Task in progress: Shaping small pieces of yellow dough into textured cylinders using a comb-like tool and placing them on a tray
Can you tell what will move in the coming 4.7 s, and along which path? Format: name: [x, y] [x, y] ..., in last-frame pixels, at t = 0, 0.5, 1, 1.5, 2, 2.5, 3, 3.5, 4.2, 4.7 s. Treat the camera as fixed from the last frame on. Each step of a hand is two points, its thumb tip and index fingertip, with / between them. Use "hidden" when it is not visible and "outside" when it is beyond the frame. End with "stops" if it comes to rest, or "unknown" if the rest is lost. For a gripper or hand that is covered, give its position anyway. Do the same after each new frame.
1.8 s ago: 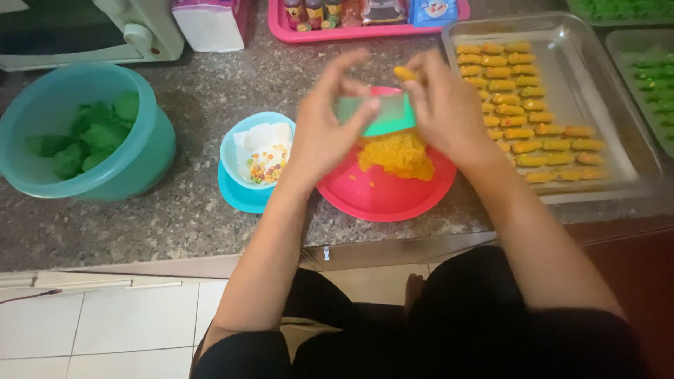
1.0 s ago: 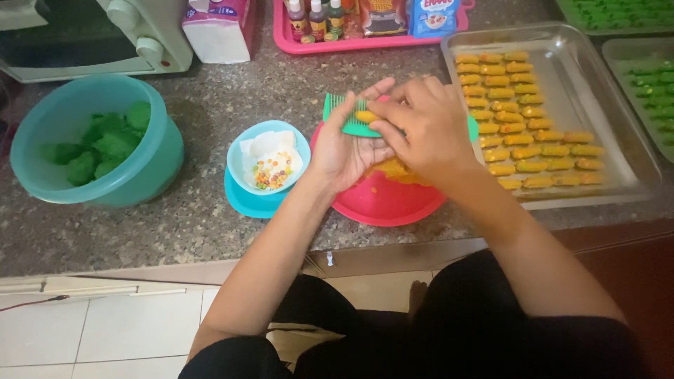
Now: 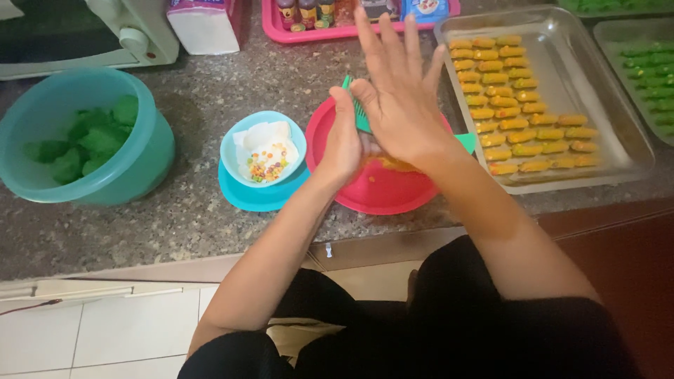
green plastic comb: [364, 120] [395, 130] [384, 124] [379, 146] stops
small yellow dough cylinder: [375, 103] [379, 103] [371, 101] [390, 87] [342, 112] [336, 105] [321, 118] [322, 124] [330, 124] [344, 129]
left hand: [333, 92]/[386, 93] [345, 84]/[392, 103] [334, 79]/[385, 100] [344, 80]/[331, 46] [308, 70]/[354, 51] [299, 73]/[335, 38] [291, 62]/[360, 40] [287, 64]/[365, 46] [300, 72]/[361, 68] [306, 75]/[379, 90]
right hand: [347, 83]/[362, 20] [373, 49]/[384, 7] [379, 117]/[389, 91] [401, 95]/[403, 87] [366, 106]/[368, 92] [336, 125]/[347, 107] [346, 128]/[327, 97] [337, 140]/[321, 107] [340, 144]/[319, 107] [355, 148]/[339, 112]

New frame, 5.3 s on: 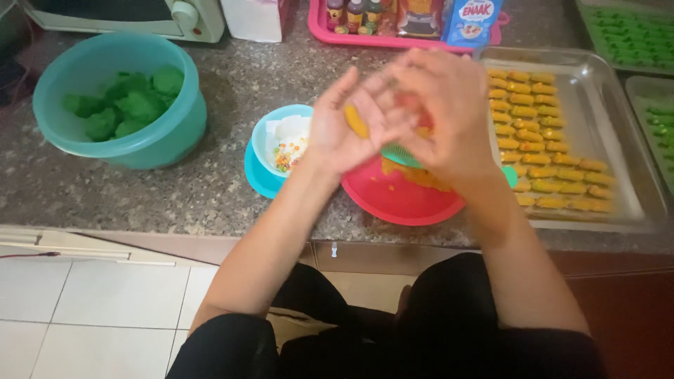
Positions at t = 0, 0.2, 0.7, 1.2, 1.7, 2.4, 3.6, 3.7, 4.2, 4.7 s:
small yellow dough cylinder: [356, 121] [286, 92] [216, 97] [214, 101] [215, 107] [220, 112] [224, 104] [222, 103] [215, 105] [212, 104]
left hand: [351, 64]/[409, 62] [283, 50]/[326, 22] [217, 72]/[236, 25] [222, 76]/[246, 30] [215, 60]/[278, 34] [216, 55]/[281, 35] [178, 54]/[248, 28] [177, 54]/[246, 26] [194, 53]/[247, 27] [215, 59]/[268, 36]
right hand: [388, 135]/[399, 81] [398, 105]/[403, 93] [306, 140]/[299, 142] [290, 148]/[281, 141] [279, 104]/[277, 97] [265, 116]/[247, 105] [287, 144]/[289, 144] [288, 146]/[290, 144] [288, 141]/[290, 131] [248, 116]/[255, 108]

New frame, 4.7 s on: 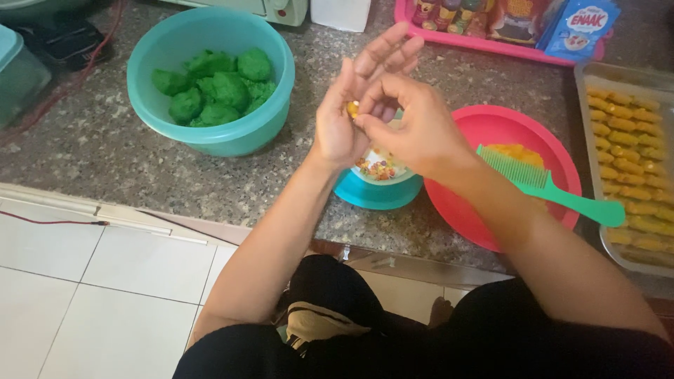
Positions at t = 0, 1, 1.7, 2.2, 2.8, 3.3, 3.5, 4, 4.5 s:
green plastic comb: [548, 188] [548, 188] [548, 188] [548, 188] [548, 188] [554, 189] [561, 179] [568, 168] [575, 173]
small yellow dough cylinder: [354, 111] [352, 118] outside outside outside stops
left hand: [343, 57]/[397, 36] [283, 65]/[372, 26] [336, 82]/[391, 54] [343, 93]/[382, 58] [333, 74]/[379, 52] [325, 72]/[379, 50] [329, 69]/[383, 50] [339, 77]/[396, 52] [344, 80]/[398, 58]
right hand: [361, 121]/[368, 113] [341, 129]/[351, 108] outside outside outside [545, 206]/[556, 168] [550, 193]/[560, 170] [533, 198]/[554, 186] [534, 194]/[542, 196]

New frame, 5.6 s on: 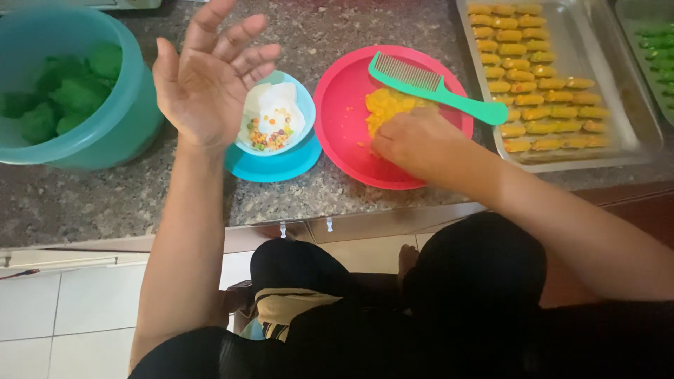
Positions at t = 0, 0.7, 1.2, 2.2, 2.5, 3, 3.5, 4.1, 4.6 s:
small yellow dough piece: hidden hidden [392, 84] [369, 80] [375, 80] hidden hidden hidden [374, 86]
left hand: [156, 52]/[225, 10] [156, 45]/[227, 10] [155, 35]/outside [346, 20]/[386, 6] [359, 17]/outside [338, 101]/outside [347, 28]/outside [339, 36]/[416, 32] [356, 28]/[400, 8]
right hand: [391, 151]/[385, 148] [383, 125]/[382, 123] [389, 93]/[380, 69] [400, 96]/[380, 71] [409, 75]/[405, 54] [327, 90]/outside [324, 100]/outside [353, 29]/outside [472, 63]/outside

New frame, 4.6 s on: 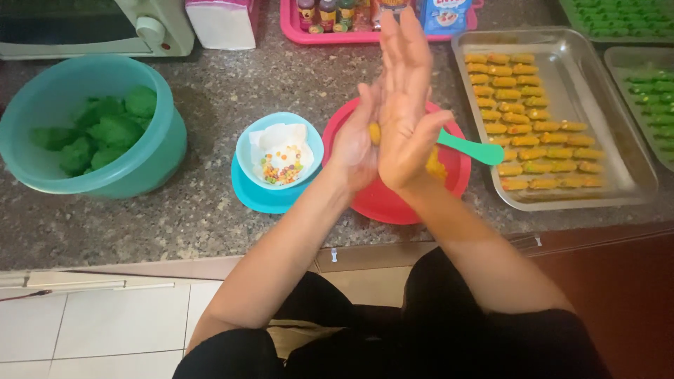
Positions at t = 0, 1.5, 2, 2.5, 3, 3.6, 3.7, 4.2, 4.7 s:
small yellow dough piece: [375, 133] hidden [373, 141] [356, 122] [358, 126] [358, 133] [358, 135] [352, 132] [358, 126]
left hand: [360, 82]/[400, 65] [338, 91]/[385, 66] [325, 87]/[404, 85] [310, 77]/[385, 66] [315, 73]/[397, 66] [307, 78]/[393, 65] [304, 77]/[390, 64] [300, 79]/[379, 61] [296, 80]/[377, 57]
right hand: [458, 121]/[412, 32] [339, 128]/[344, 48] [366, 84]/[380, 11] [363, 176]/[353, 105] [366, 188]/[359, 112] [368, 206]/[354, 126] [373, 196]/[363, 114] [360, 193]/[355, 115] [369, 181]/[367, 98]

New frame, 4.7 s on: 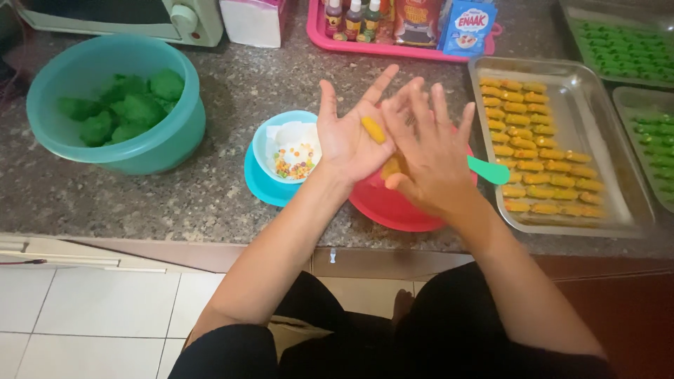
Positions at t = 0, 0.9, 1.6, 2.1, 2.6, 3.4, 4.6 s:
green plastic comb: [470, 163] [470, 163] [470, 163] [470, 163] [470, 163] [474, 142] [440, 140]
small yellow dough piece: [373, 130] [366, 131] [364, 135] [358, 135] [368, 141] [446, 120] [423, 133]
left hand: [319, 79]/[399, 66] [311, 78]/[391, 59] [312, 78]/[392, 57] [312, 78]/[395, 57] [316, 83]/[383, 52] [395, 105]/[386, 82] [412, 125]/[408, 103]
right hand: [381, 181]/[385, 103] [379, 185]/[375, 112] [385, 182]/[380, 108] [367, 198]/[358, 131] [376, 154]/[378, 136] [441, 126]/[447, 112] [430, 137]/[424, 123]

